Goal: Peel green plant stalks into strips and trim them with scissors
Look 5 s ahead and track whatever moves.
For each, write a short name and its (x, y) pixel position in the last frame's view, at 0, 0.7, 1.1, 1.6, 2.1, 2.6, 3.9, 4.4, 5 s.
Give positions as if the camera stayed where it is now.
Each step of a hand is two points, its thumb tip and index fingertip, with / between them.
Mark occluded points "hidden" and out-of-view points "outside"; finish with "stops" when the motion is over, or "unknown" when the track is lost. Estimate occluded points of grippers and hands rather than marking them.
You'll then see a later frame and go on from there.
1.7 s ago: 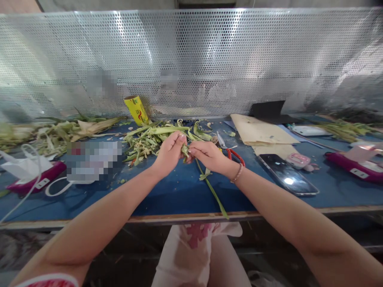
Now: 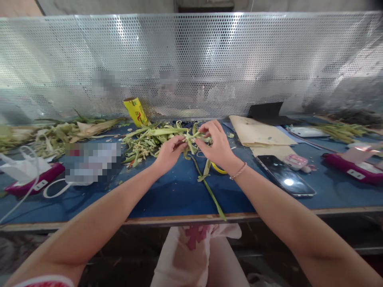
small bundle of green plant strips: (190, 141) (188, 142) (185, 146) (185, 149) (186, 148) (185, 147) (188, 143) stops
right hand: (196, 140)/(197, 137) (193, 144)/(194, 151) (190, 149)/(189, 153) (187, 148)/(191, 154) (190, 150)/(192, 152) (192, 147)/(189, 149) (187, 150)/(193, 152) (192, 148)/(194, 153) (191, 149)/(192, 153)

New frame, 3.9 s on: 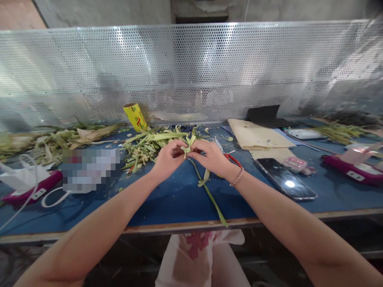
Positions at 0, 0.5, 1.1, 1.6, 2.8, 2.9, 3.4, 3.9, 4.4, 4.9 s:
left hand: (188, 155)/(186, 149) (190, 155)/(186, 151) (186, 146)/(183, 154) (180, 144)/(179, 152) (189, 148)/(184, 161) (189, 148)/(183, 161) (188, 147)/(183, 163) (187, 146)/(180, 162) (180, 141)/(184, 151) (185, 147)/(183, 155)

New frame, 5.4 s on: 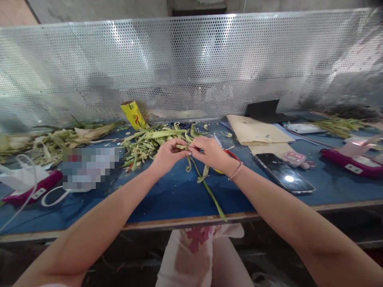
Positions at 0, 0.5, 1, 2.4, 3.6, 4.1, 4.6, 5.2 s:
left hand: (191, 153)/(187, 146) (190, 150)/(188, 145) (184, 148)/(181, 136) (186, 150)/(181, 153) (187, 151)/(187, 149) (187, 150)/(185, 150) (185, 147)/(187, 143) (186, 148)/(187, 148)
right hand: (191, 149)/(196, 155) (192, 148)/(195, 154) (193, 148)/(192, 142) (192, 148)/(195, 153) (188, 147)/(189, 152) (193, 147)/(189, 151) (190, 146)/(189, 149) (190, 147)/(190, 152)

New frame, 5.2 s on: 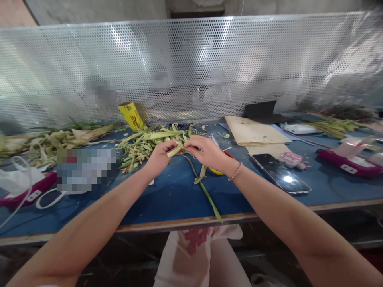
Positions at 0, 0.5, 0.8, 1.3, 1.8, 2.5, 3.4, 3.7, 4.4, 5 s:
left hand: (183, 149)/(184, 149) (180, 149)/(180, 143) (180, 148)/(177, 144) (180, 145)/(182, 144) (181, 148)/(179, 146) (179, 144)/(177, 146) (183, 150)/(179, 146) (180, 146)/(178, 151) (175, 143)/(173, 149) (181, 146)/(178, 145)
right hand: (188, 148)/(187, 153) (191, 143)/(188, 143) (184, 156)/(182, 139) (190, 148)/(183, 139) (189, 146)/(185, 141) (186, 153)/(177, 146) (186, 147)/(194, 155) (186, 149)/(194, 157) (182, 150)/(188, 159) (185, 148)/(187, 146)

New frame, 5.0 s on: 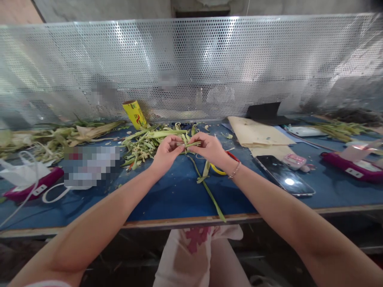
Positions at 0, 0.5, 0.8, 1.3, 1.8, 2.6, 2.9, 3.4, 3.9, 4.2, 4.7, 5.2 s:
left hand: (184, 145)/(181, 143) (182, 143)/(181, 145) (182, 140)/(181, 143) (188, 147)/(185, 142) (188, 144)/(186, 151) (186, 150)/(184, 153) (185, 145)/(184, 151) (187, 144)/(182, 152) (183, 142)/(179, 152) (183, 141)/(177, 152) (190, 145)/(190, 150) (186, 150)/(184, 154)
right hand: (188, 147)/(190, 145) (190, 145)/(191, 146) (191, 142)/(195, 145) (192, 144)/(194, 145) (192, 148)/(190, 143) (190, 146)/(184, 145) (192, 145)/(186, 143) (185, 151)/(187, 149) (189, 148)/(189, 147) (189, 146)/(191, 146) (189, 141)/(186, 141) (189, 149)/(182, 147)

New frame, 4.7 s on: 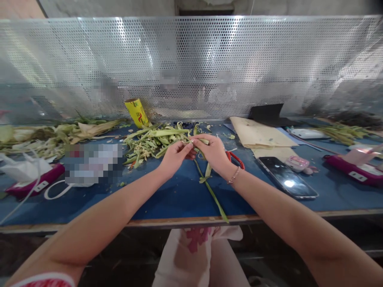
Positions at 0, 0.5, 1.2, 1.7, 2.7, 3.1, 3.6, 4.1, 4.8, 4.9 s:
small bundle of green plant strips: (194, 143) (193, 146) (192, 146) (192, 146) (190, 146) stops
left hand: (193, 145)/(193, 149) (189, 150)/(187, 154) (189, 153)/(187, 157) (190, 144)/(187, 153) (194, 149)/(187, 146) (195, 149)/(190, 147) (192, 149)/(190, 145) (190, 149)/(189, 144) (188, 153)/(191, 143) (186, 155)/(190, 143)
right hand: (192, 140)/(190, 140) (192, 148)/(185, 146) (193, 147)/(192, 152) (193, 149)/(189, 142) (196, 149)/(197, 155) (195, 149)/(197, 156) (195, 148)/(195, 155) stops

